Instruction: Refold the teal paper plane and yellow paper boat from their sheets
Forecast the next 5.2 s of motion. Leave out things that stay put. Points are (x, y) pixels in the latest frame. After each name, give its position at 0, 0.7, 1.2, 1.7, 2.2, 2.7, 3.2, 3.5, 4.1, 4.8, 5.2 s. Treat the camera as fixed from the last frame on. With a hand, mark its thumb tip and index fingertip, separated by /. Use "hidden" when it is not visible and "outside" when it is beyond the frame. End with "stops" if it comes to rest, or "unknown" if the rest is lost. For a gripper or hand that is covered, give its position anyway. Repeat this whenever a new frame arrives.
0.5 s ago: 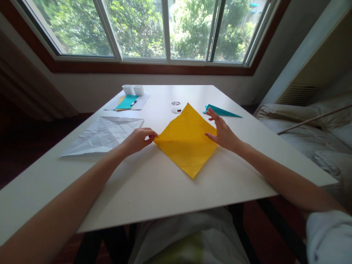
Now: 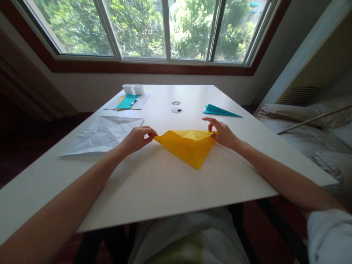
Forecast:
left hand: (154, 137)/(157, 137) (153, 139)/(155, 140) (153, 139)/(155, 140) (151, 139)/(155, 140) (174, 158)/(181, 152) (174, 158)/(181, 153) (174, 158)/(181, 153) (179, 155)/(178, 152) (173, 155)/(162, 143) stops
right hand: (211, 132)/(203, 122) (194, 163)/(187, 163) (197, 166)/(194, 169) (198, 166)/(193, 171) (198, 165)/(193, 171) (199, 166)/(195, 172) (202, 169)/(197, 174) (201, 170)/(197, 174) (199, 170)/(195, 172) (173, 154)/(168, 142) (193, 149)/(192, 134)

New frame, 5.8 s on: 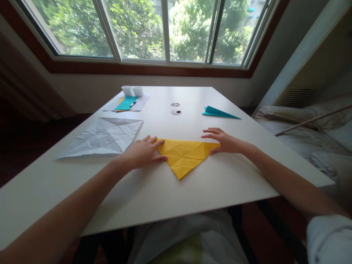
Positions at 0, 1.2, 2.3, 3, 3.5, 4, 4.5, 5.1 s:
yellow square paper sheet: (184, 155) (193, 141) (183, 149) (181, 144) (186, 140) (189, 143) (188, 148) (185, 151)
left hand: (168, 157)/(165, 142) (163, 142)/(161, 141) (162, 154)/(165, 146) (154, 149)/(155, 133) (155, 142)/(153, 143) (156, 143)/(157, 145) (157, 142)/(158, 145) (152, 143)/(155, 143)
right hand: (210, 155)/(201, 138) (212, 130)/(210, 126) (205, 151)/(205, 153) (211, 141)/(206, 134) (213, 137)/(210, 132) (202, 135)/(203, 114) (197, 136)/(190, 124) (194, 165)/(187, 167)

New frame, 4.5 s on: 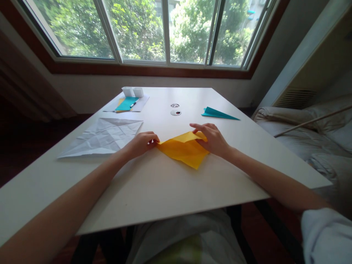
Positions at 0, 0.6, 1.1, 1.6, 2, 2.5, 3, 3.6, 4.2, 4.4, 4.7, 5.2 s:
yellow square paper sheet: (187, 148) (184, 151) (185, 152) (185, 152) (184, 153) (185, 153) (183, 153) (184, 153) (184, 153) (184, 154) (183, 154) (185, 157)
left hand: (157, 143)/(158, 145) (152, 143)/(155, 143) (153, 144)/(155, 144) (152, 144)/(154, 145) (146, 141)/(152, 143) (174, 158)/(173, 146) (169, 157)/(161, 144) (171, 155)/(162, 145) (176, 160)/(169, 143) (177, 162)/(170, 143) (177, 162)/(170, 144) (173, 157)/(169, 143)
right hand: (196, 137)/(189, 125) (193, 165)/(185, 167) (197, 172)/(191, 174) (197, 173)/(190, 175) (198, 173)/(189, 176) (199, 173)/(189, 176) (199, 173)/(190, 176) (199, 173)/(189, 177) (198, 176)/(189, 181) (197, 180)/(189, 182) (196, 181)/(188, 182) (193, 164)/(186, 162)

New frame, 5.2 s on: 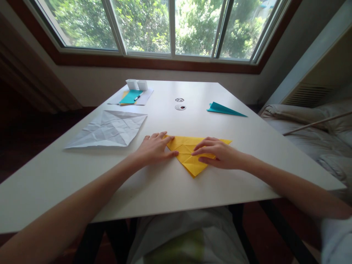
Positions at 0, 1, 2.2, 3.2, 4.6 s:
yellow square paper sheet: (191, 152) (189, 165) (193, 171) (194, 174) (196, 160)
left hand: (178, 152)/(174, 137) (178, 135)/(179, 138) (184, 140)/(182, 141) (183, 135)/(183, 140) (184, 139)/(184, 142)
right hand: (200, 160)/(193, 157) (180, 132)/(181, 135) (177, 125)/(179, 126) (176, 126)/(178, 128) (179, 120)/(183, 123)

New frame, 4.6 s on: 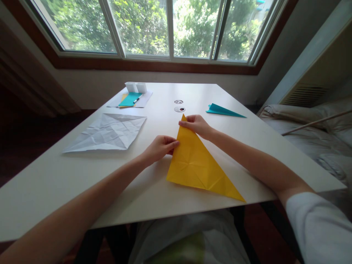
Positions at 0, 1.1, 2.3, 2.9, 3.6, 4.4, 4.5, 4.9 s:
yellow square paper sheet: (196, 163) (196, 153) (184, 141) (183, 143) (177, 154) (176, 147) stops
left hand: (184, 142)/(184, 145) (184, 146)/(183, 147) (175, 145)/(172, 136) (167, 149)/(175, 147) (181, 146)/(182, 136) (165, 141)/(156, 134) (164, 138)/(156, 135) (161, 136)/(159, 134)
right hand: (178, 124)/(183, 126) (180, 125)/(185, 126) (190, 142)/(185, 132) (190, 156)/(189, 137) unknown

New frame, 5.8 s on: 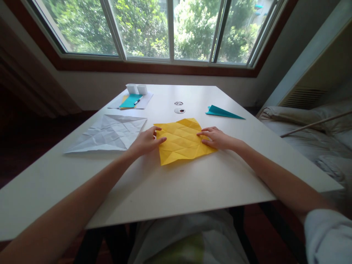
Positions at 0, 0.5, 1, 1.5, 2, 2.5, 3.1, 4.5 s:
yellow square paper sheet: (183, 141) (182, 138) (185, 135) (182, 141) (184, 143) (192, 160) (188, 130) (183, 139)
left hand: (167, 138)/(162, 131) (164, 138)/(168, 134) (168, 137)/(170, 130) (166, 132)/(166, 126) (166, 132)/(166, 127) (172, 138)/(176, 131) (165, 125)/(161, 115) (174, 133)/(174, 129)
right hand: (202, 141)/(197, 136) (202, 140)/(200, 129) (204, 128)/(201, 126) (203, 133)/(198, 127) (212, 121)/(209, 121) (203, 134)/(195, 131) (208, 121)/(206, 116) (197, 134)/(196, 134)

